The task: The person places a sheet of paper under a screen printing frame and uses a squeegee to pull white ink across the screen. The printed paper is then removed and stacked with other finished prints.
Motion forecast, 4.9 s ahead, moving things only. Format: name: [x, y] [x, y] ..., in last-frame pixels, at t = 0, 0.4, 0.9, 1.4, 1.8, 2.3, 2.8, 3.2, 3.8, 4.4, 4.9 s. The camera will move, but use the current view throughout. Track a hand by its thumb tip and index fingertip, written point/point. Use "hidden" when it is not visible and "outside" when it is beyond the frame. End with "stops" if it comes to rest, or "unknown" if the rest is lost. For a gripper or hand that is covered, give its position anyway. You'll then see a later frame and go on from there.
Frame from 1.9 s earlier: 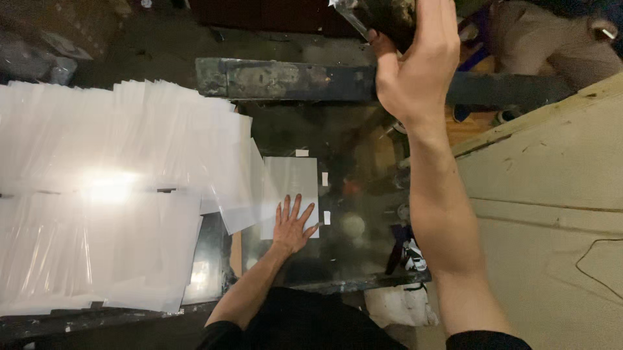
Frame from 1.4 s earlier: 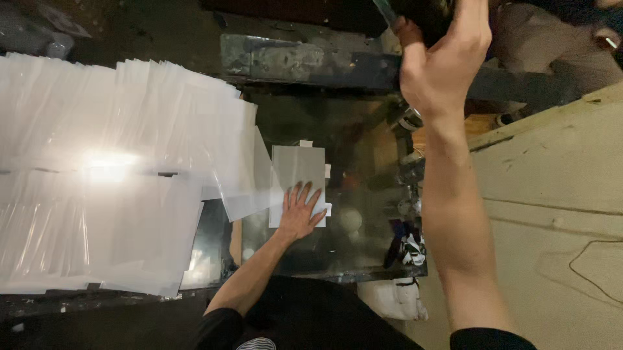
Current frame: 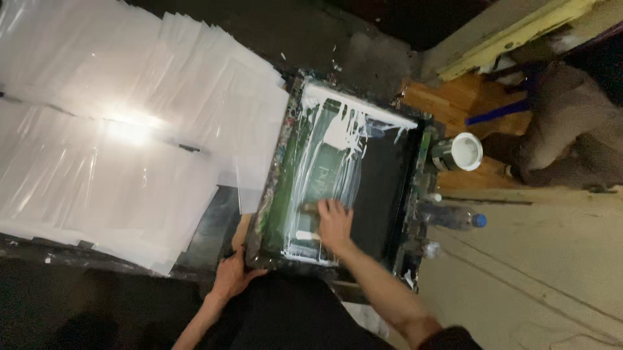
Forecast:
ink-stained squeegee: [317, 209] [322, 199] [469, 184] [573, 87] [570, 78] [572, 66] [548, 75] [539, 78] [538, 111] [349, 125] [316, 212]
screen printing frame with green mesh: [341, 180] [344, 185] [421, 180] [505, 158] [506, 151] [492, 140] [502, 142] [492, 130] [475, 153] [343, 199] [343, 191]
translucent white sheet: hidden hidden [323, 218] [317, 199] [303, 207] [195, 211] hidden hidden hidden hidden hidden
translucent white sheet: [251, 187] [251, 187] [251, 187] [251, 187] [251, 187] [251, 187] [290, 183] [321, 204] [322, 206] hidden hidden
left hand: [271, 275]/[248, 251] [275, 277]/[253, 258] [311, 194]/[304, 185] [294, 208]/[274, 208] [278, 218]/[262, 220] [159, 238]/[150, 243] [303, 206]/[292, 178] [329, 239]/[329, 206] [336, 236]/[332, 205] [271, 281]/[256, 255] [270, 282]/[257, 251]
right hand: [328, 219]/[322, 208] [326, 216]/[328, 199] [467, 209]/[494, 198] [546, 110]/[614, 91] [543, 105]/[601, 90] [552, 88]/[600, 81] [534, 97]/[596, 80] [533, 83]/[576, 82] [523, 120]/[560, 115] [347, 144]/[341, 125] [324, 222]/[316, 203]

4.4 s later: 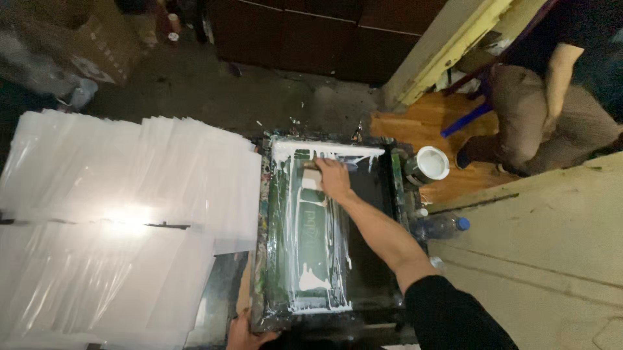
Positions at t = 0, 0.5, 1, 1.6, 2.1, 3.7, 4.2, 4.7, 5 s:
ink-stained squeegee: [319, 165] [312, 253] [311, 243] [314, 277] [401, 203] [407, 122] [385, 107] [404, 104] [429, 90]
screen printing frame with green mesh: [333, 233] [333, 226] [330, 220] [335, 225] [401, 221] [399, 182] [405, 167] [411, 167] [403, 152]
left hand: [283, 336]/[264, 312] [283, 337]/[265, 308] [285, 336]/[260, 322] [281, 326]/[259, 320] [270, 267]/[271, 247] outside outside outside [211, 280]/[183, 272]
right hand: [323, 182]/[312, 167] [323, 261]/[310, 244] [323, 257]/[317, 242] [323, 295]/[317, 272] [401, 222]/[418, 200] [407, 140]/[434, 127] [392, 124]/[417, 105] [404, 117]/[438, 95] [417, 102]/[449, 79]

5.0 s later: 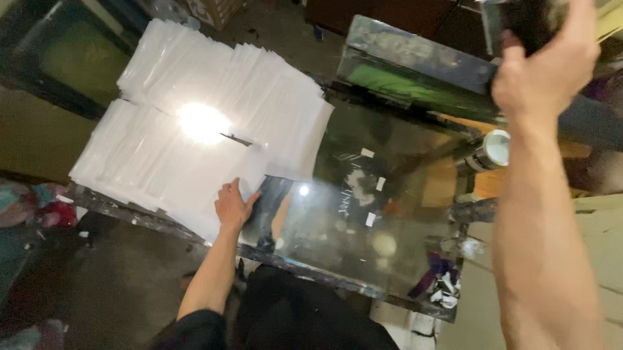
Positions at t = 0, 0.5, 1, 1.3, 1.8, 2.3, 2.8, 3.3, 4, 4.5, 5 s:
ink-stained squeegee: [526, 24] [539, 50] [501, 33] [502, 30] [496, 35] [495, 24] [494, 28] [502, 9] [438, 157] [343, 234] [367, 136]
screen printing frame with green mesh: [477, 92] [490, 94] [476, 88] [481, 86] [478, 88] [476, 83] [472, 82] [478, 82] [415, 149] [372, 188] [373, 180]
translucent white sheet: [234, 190] [261, 182] [342, 194] [332, 189] [336, 189] [343, 190] [344, 188] [343, 190] [343, 204] hidden hidden
left hand: [261, 193]/[240, 180] [283, 198]/[279, 199] [348, 225]/[344, 193] [329, 197]/[324, 179] [337, 196]/[331, 175] [345, 221]/[351, 189] [347, 221]/[354, 187] [347, 223]/[354, 188] [327, 218]/[316, 193] [310, 259]/[290, 236] [307, 261]/[298, 242]
right hand: [508, 40]/[553, 11] [522, 64]/[560, 45] [498, 46]/[534, 20] [496, 42]/[529, 27] [490, 45]/[523, 34] [491, 40]/[528, 19] [489, 39]/[523, 30] [493, 41]/[525, 15] [421, 169]/[442, 162] [348, 254]/[348, 228] [367, 153]/[373, 133]

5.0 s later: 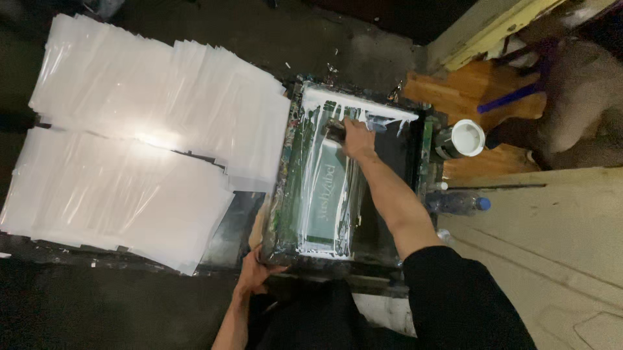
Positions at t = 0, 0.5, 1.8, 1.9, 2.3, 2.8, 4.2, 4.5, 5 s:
ink-stained squeegee: [339, 132] [320, 222] [488, 94] [498, 79] [514, 62] [497, 65] [321, 226] [336, 138] [327, 183]
screen printing frame with green mesh: [349, 180] [346, 181] [457, 152] [467, 139] [478, 132] [463, 132] [351, 183] [348, 186] [347, 180]
translucent white sheet: hidden hidden [311, 202] [284, 203] [198, 191] hidden hidden hidden hidden
left hand: [291, 271]/[280, 251] [291, 268]/[264, 250] [279, 219]/[269, 224] [247, 221]/[244, 228] [212, 185]/[196, 172] [334, 237]/[333, 213] [295, 269]/[274, 246] [295, 270]/[274, 247] [294, 268]/[264, 248]
right hand: [340, 150]/[344, 128] [327, 236]/[327, 218] [484, 118]/[528, 97] [494, 104]/[558, 69] [503, 98]/[548, 73] [487, 85]/[537, 62] [327, 243]/[325, 222] [336, 156]/[341, 134] [336, 195]/[332, 185]

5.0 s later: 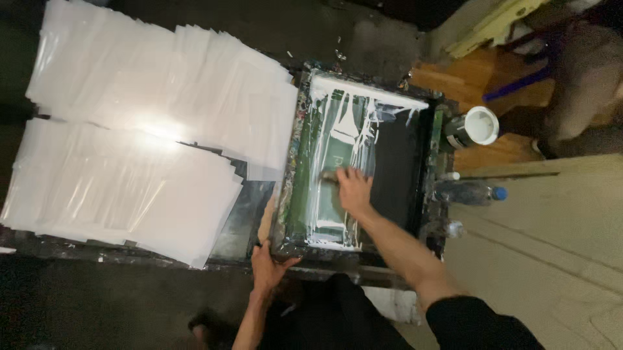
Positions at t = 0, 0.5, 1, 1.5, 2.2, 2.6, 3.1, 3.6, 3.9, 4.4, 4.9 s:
ink-stained squeegee: [335, 177] [338, 225] [487, 101] [542, 24] [526, 45] [519, 43] [520, 21] [514, 18] [520, 46] [370, 213] [337, 137]
screen printing frame with green mesh: [355, 173] [363, 181] [468, 150] [464, 92] [469, 107] [498, 108] [500, 103] [492, 94] [494, 96] [359, 181] [356, 177]
translucent white sheet: hidden hidden [333, 188] [293, 227] [261, 228] hidden hidden hidden hidden hidden hidden
translucent white sheet: hidden hidden hidden hidden hidden [191, 214] [307, 184] [327, 183] [330, 184] hidden hidden
left hand: [303, 263]/[272, 242] [304, 261]/[271, 239] [311, 200]/[295, 197] [260, 243]/[251, 246] [227, 249]/[223, 253] [185, 205]/[156, 203] [326, 231]/[324, 205] [347, 231]/[344, 209] [346, 225]/[342, 206] [307, 268]/[288, 246] [306, 267]/[280, 243]
right hand: [344, 189]/[340, 178] [348, 242]/[347, 224] [483, 133]/[518, 107] [522, 50]/[570, 15] [517, 64]/[563, 33] [508, 65]/[565, 30] [515, 51]/outside [503, 39]/[560, 3] [508, 48]/[546, 33] [371, 232]/[375, 211] [343, 154]/[341, 136]

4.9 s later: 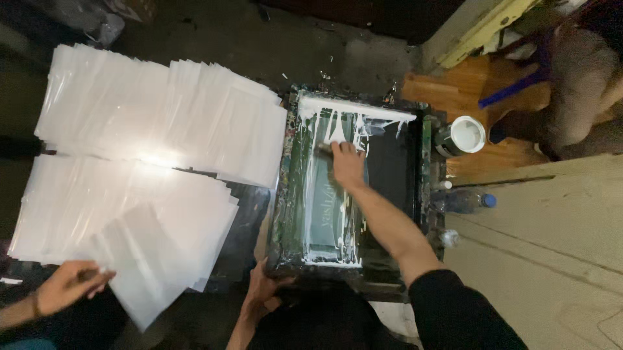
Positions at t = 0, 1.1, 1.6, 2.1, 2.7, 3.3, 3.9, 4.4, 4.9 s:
ink-stained squeegee: [330, 152] [332, 165] [327, 238] [451, 134] [487, 34] [494, 61] [482, 57] [475, 74] [351, 227]
screen printing frame with green mesh: [350, 190] [346, 188] [350, 194] [427, 165] [410, 93] [469, 133] [458, 125] [450, 137] [350, 185]
translucent white sheet: hidden hidden hidden [327, 203] [214, 233] hidden hidden hidden hidden
translucent white sheet: hidden hidden hidden hidden hidden [295, 232] [321, 196] [323, 199] hidden
left hand: [306, 282]/[280, 259] [297, 279]/[275, 263] [298, 279]/[281, 262] [315, 203]/[298, 197] [192, 242]/[187, 250] [323, 284]/[321, 259] [344, 241]/[341, 219] [344, 242]/[342, 221] [301, 278]/[279, 261]
right hand: [337, 168]/[333, 150] [342, 176]/[338, 165] [342, 256]/[333, 235] [452, 158]/[476, 144] [484, 30]/[492, 46] [481, 86]/[526, 59] [479, 75]/[516, 52] [467, 95]/[512, 70] [353, 250]/[359, 227]

